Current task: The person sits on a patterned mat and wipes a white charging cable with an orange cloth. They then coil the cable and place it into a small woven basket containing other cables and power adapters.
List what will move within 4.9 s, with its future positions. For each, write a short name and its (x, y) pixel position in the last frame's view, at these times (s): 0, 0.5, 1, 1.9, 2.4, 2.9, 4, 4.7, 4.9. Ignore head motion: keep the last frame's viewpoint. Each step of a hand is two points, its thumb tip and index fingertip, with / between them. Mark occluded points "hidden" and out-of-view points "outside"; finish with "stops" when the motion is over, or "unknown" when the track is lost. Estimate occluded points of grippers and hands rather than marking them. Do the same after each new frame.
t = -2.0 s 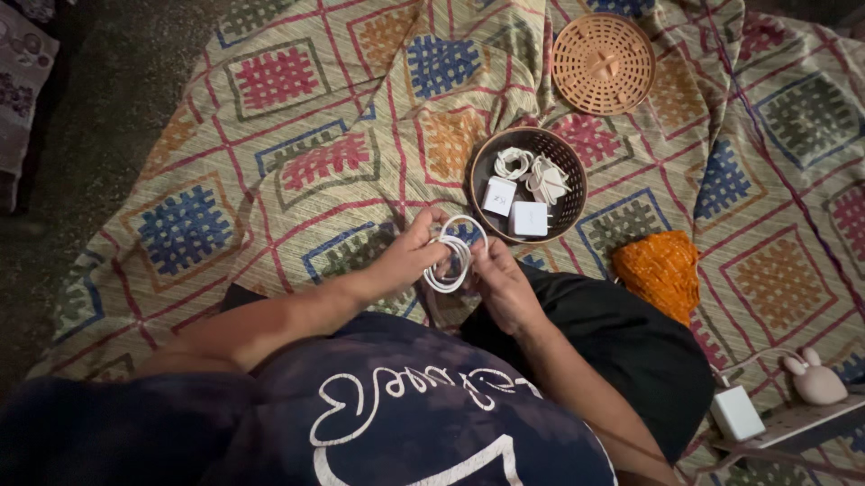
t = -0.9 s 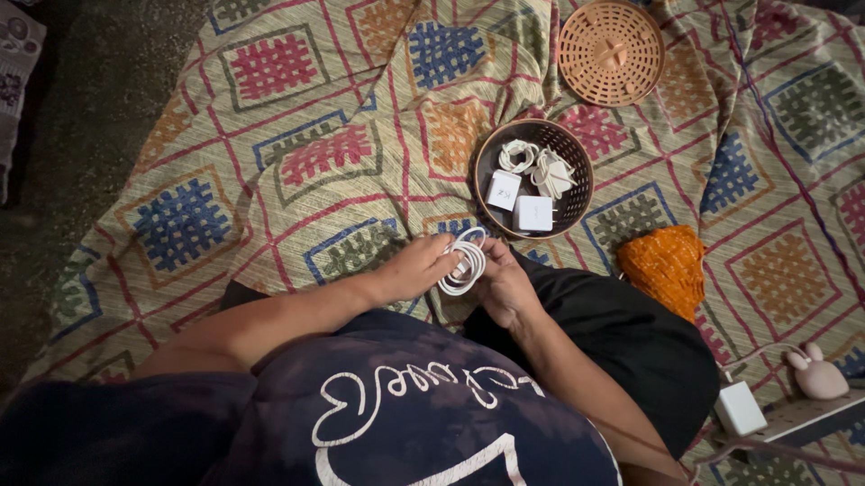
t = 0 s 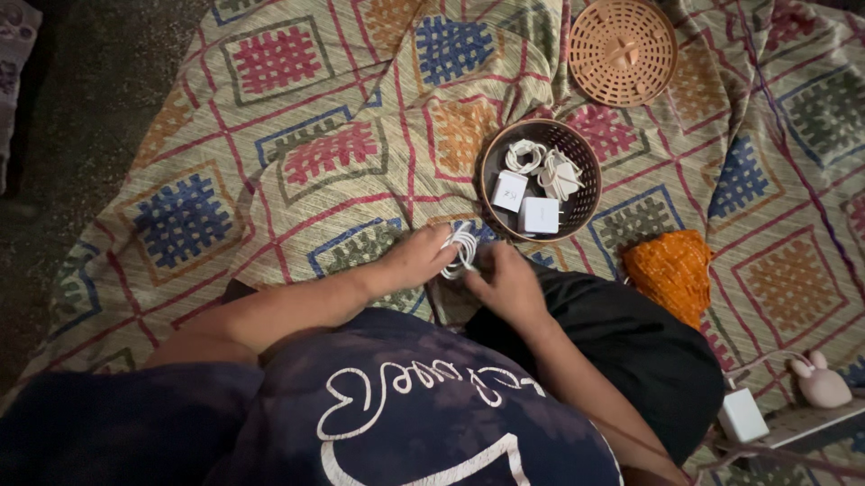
coiled white charging cable: (461, 251) (455, 254) (456, 256) (459, 232) (459, 246) (476, 238) (484, 246) (482, 235) (482, 237)
left hand: (455, 245)/(442, 245) (449, 242)/(442, 230) (460, 249)/(469, 244) (465, 224)/(463, 199) (464, 230)/(476, 217) (481, 215)/(492, 212) (488, 246)/(494, 215) (473, 243)/(484, 218) (470, 246)/(479, 227)
right hand: (472, 274)/(487, 261) (465, 292)/(472, 296) (503, 245)/(493, 241) (484, 261)/(488, 249) (483, 272)/(470, 267) (485, 248)/(478, 234) (505, 247)/(513, 230) (503, 249)/(506, 227) (482, 256)/(486, 237)

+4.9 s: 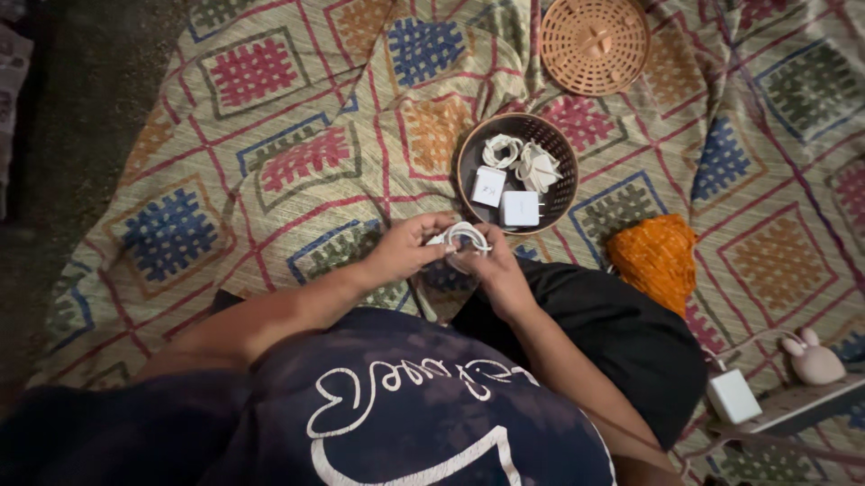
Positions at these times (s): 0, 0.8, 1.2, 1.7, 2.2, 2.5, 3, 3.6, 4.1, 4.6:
coiled white charging cable: (465, 239) (512, 171) (483, 163) (492, 171) stops
orange cloth: (655, 258) (655, 258) (655, 258) (685, 269) (652, 269) (631, 249) (829, 172) (609, 207) outside outside
long white charging cable: hidden hidden hidden (634, 284) hidden hidden hidden (441, 217) (487, 243) (584, 330)
left hand: (452, 249)/(459, 229) (449, 244)/(460, 237) (455, 246)/(463, 246) (453, 242)/(461, 242) (453, 239)/(459, 241) (450, 238)/(455, 238) (480, 268)/(490, 233) (428, 263)/(430, 248) (385, 261)/(396, 246) (442, 287)/(431, 287)
right hand: (462, 259)/(466, 239) (523, 180)/(534, 173) (490, 165)/(505, 153) (686, 287)/(710, 272) (666, 297)/(673, 289) (640, 278)/(648, 261) (776, 214)/(785, 165) (646, 227)/(615, 164) outside outside

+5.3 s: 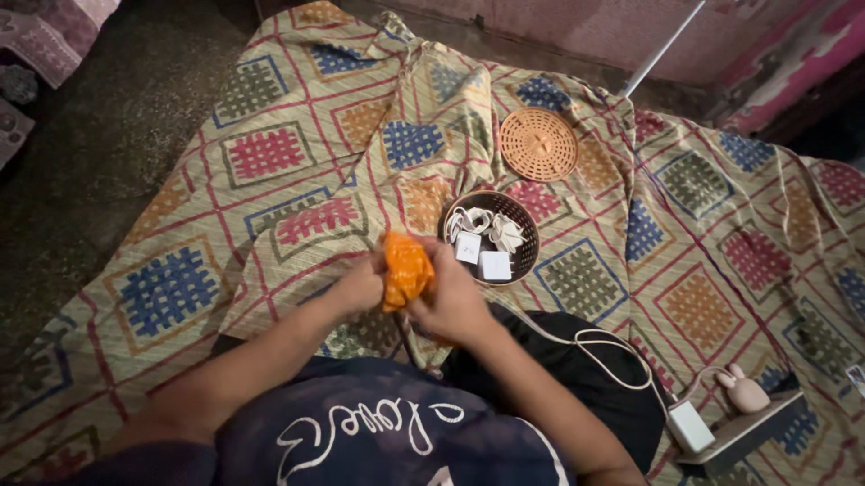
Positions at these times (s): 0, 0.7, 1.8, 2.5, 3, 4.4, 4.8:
orange cloth: (406, 270) (609, 255) (520, 252) (429, 326) (634, 261) (463, 261) (375, 275)
long white charging cable: (561, 339) (418, 257) (432, 275) (501, 267) (447, 264) (387, 348) (377, 336)
left hand: (404, 273)/(416, 258) (237, 254)/(247, 270) (409, 286)/(402, 296) (436, 331)/(440, 316) (286, 272)/(299, 278) (373, 228)/(383, 250) (369, 228)/(386, 241)
right hand: (411, 292)/(427, 241) (616, 267)/(631, 242) (545, 265)/(541, 243) (434, 343)/(434, 290) (628, 263)/(662, 253) (470, 272)/(478, 234) (374, 283)/(381, 249)

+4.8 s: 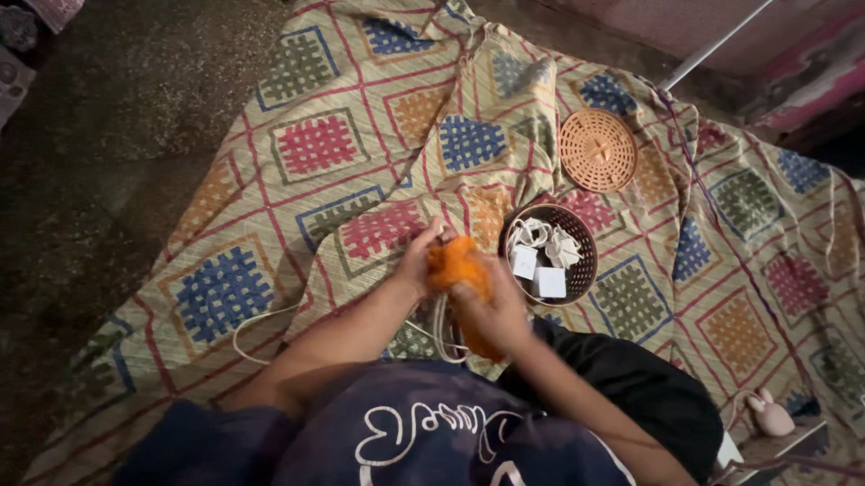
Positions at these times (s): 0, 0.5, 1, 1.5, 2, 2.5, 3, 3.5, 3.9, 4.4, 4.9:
orange cloth: (461, 279) (406, 306) (428, 291) (487, 295) (478, 293) (473, 291) (472, 297) (489, 289) (487, 308) (487, 291) (483, 306)
long white charging cable: (439, 331) (435, 262) (413, 347) (401, 338) (408, 338) (427, 337) (425, 336) (407, 334) (424, 330) (396, 335) (446, 327)
left hand: (437, 222)/(456, 238) (438, 233)/(461, 232) (456, 247)/(481, 249) (462, 260)/(482, 267) (465, 260)/(485, 264) (457, 260)/(476, 264) (456, 258)/(473, 265) (457, 257)/(467, 266) (453, 261)/(468, 268) (453, 260)/(471, 265) (452, 265)/(464, 272)
right hand: (458, 287)/(469, 254) (423, 324)/(410, 294) (446, 313)/(439, 285) (489, 282)/(499, 259) (481, 283)/(492, 256) (466, 302)/(474, 277) (477, 302)/(484, 277) (487, 294)/(492, 266) (494, 297)/(492, 271) (495, 283)/(499, 259) (493, 293)/(493, 268)

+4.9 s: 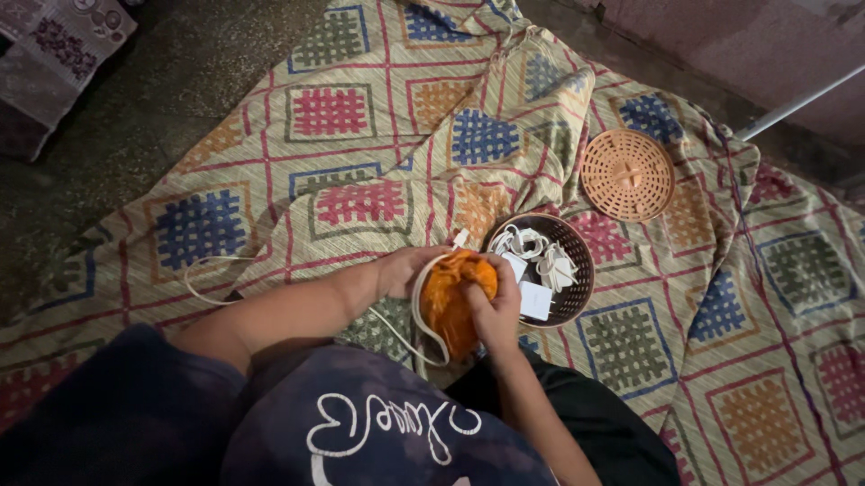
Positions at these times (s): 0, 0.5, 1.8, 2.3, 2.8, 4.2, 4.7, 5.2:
orange cloth: (454, 297) (460, 284) (387, 324) (389, 328) (422, 342) (481, 288) (474, 289) (460, 297)
long white charging cable: (418, 313) (376, 313) (399, 279) (391, 284) (370, 310) (358, 314) (369, 317) (359, 317)
left hand: (444, 255)/(455, 265) (450, 251)/(463, 259) (449, 248)/(448, 262) (453, 250)/(452, 265) (448, 259)/(450, 269) (451, 265)/(444, 277) (454, 286)/(463, 291) (453, 279)/(462, 288)
right hand: (466, 285)/(474, 260) (465, 276)/(483, 251) (407, 337)/(396, 305) (407, 348)/(392, 318) (436, 343)/(417, 305) (496, 264)/(508, 242) (483, 263)/(480, 244) (462, 272)/(460, 253)

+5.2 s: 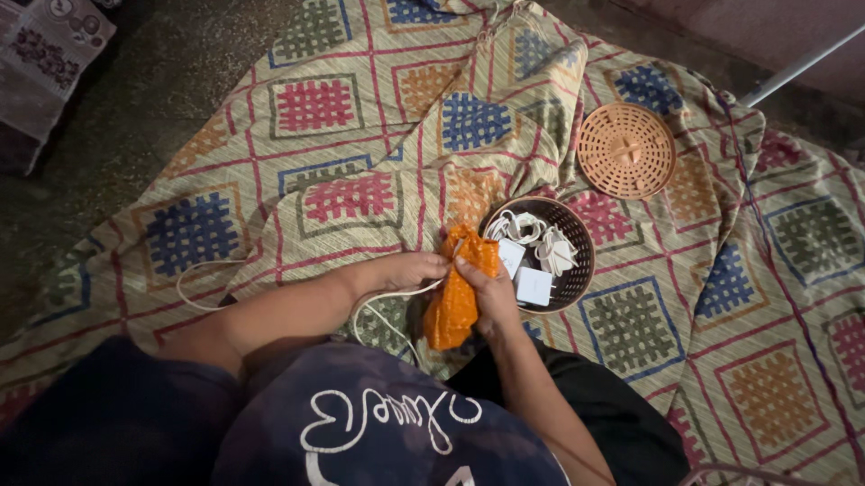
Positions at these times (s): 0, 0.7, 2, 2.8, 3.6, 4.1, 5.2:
orange cloth: (457, 286) (458, 283) (455, 304) (452, 324) (492, 320) (484, 325) (466, 321)
long white charging cable: (358, 311) (358, 309) (391, 328) (395, 309) (424, 336) (497, 223) (413, 308)
left hand: (451, 269)/(462, 277) (454, 261)/(445, 286) (452, 287)/(449, 291) (459, 281)/(444, 279) (516, 281)/(488, 277) (526, 125)/(507, 141) (491, 240)/(471, 241)
right hand: (458, 261)/(455, 241) (470, 255)/(468, 239) (453, 268)/(449, 255) (451, 304)/(456, 281) (493, 301)/(507, 270) (479, 327)/(473, 291) (465, 308)/(460, 276)

